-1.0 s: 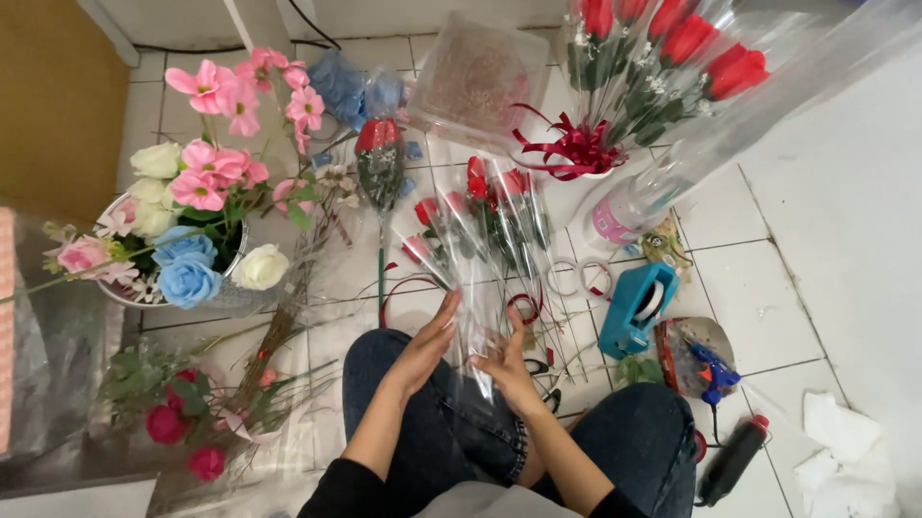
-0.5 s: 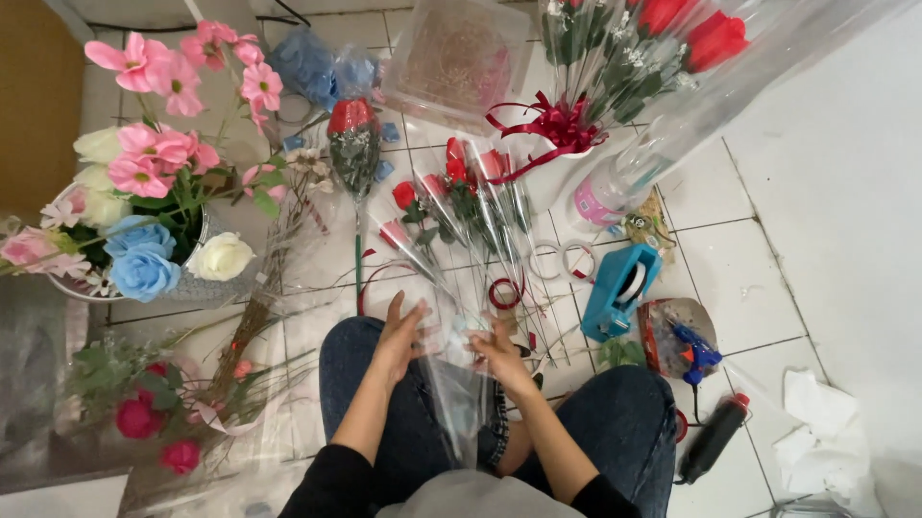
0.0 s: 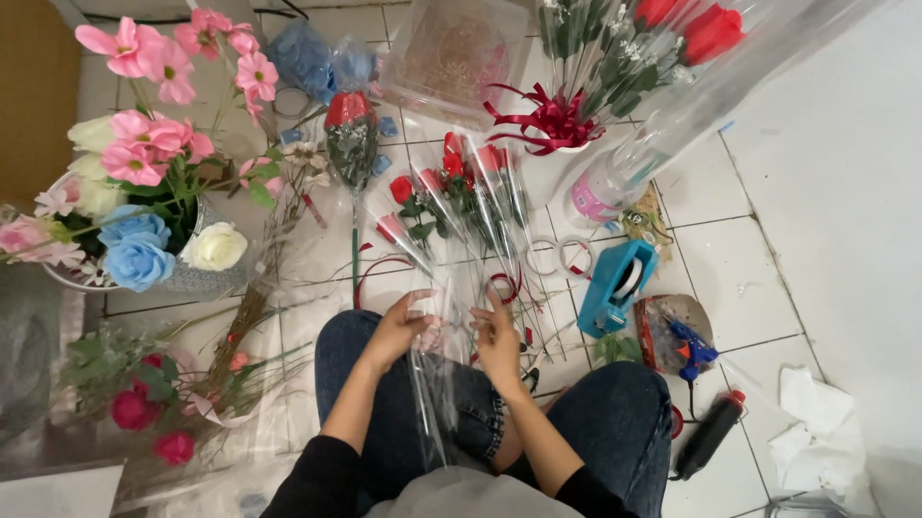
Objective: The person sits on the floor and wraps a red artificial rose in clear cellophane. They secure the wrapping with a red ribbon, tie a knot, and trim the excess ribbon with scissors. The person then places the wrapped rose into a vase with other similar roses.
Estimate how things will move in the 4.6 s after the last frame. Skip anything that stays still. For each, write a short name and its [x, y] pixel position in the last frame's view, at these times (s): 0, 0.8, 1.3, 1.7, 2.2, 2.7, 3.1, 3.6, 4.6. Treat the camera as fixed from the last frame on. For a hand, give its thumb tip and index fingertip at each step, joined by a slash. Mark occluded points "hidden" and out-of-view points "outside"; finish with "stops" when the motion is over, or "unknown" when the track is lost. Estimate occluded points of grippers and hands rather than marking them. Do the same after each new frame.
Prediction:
clear cellophane sheet: [439, 367] [443, 356] [502, 334] [506, 326] [487, 341] [475, 360] [457, 379] [392, 393] [398, 398]
left hand: [430, 319]/[428, 291] [407, 319]/[392, 298] [453, 310]/[402, 298] [455, 316]/[403, 299] [432, 313]/[442, 306] [440, 308]/[450, 304] [429, 331]/[429, 323] [337, 374]/[312, 327] [338, 344]/[337, 352]
right hand: [480, 328]/[487, 298] [518, 362]/[508, 331] [590, 342]/[591, 323] [586, 353]/[593, 330] [547, 365]/[540, 345] [511, 405]/[493, 388] [474, 427]/[458, 408] [462, 363]/[461, 354] [442, 387]/[443, 380]

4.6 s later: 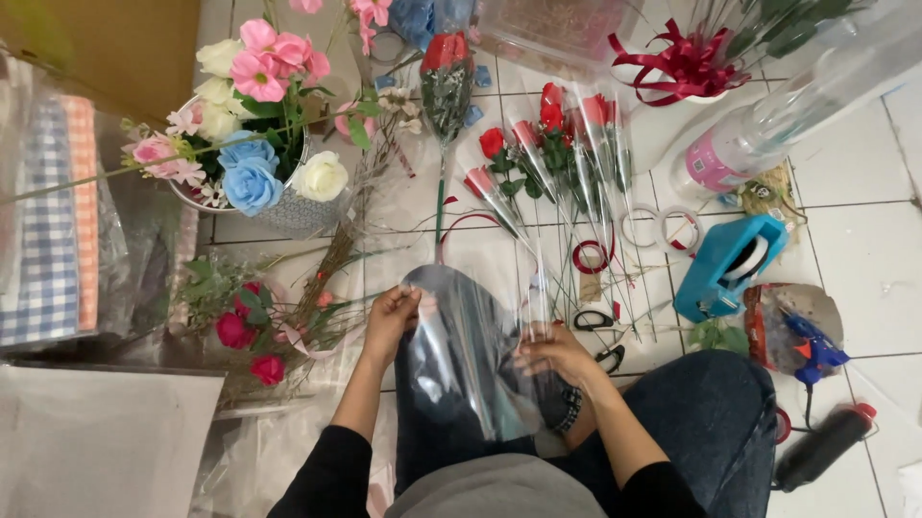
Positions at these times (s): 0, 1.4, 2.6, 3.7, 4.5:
clear cellophane sheet: [473, 353] [446, 319] [458, 310] [455, 313] [446, 321]
black-handled scissors: [615, 334] [615, 334] [624, 328] [624, 319] [598, 434]
left hand: [418, 291]/[415, 299] [375, 279]/[325, 261] [477, 333]/[463, 296] stops
right hand: [519, 348]/[519, 341] [492, 324]/[491, 317] [605, 333]/[631, 323] [599, 334]/[625, 338] [640, 444]/[580, 469]

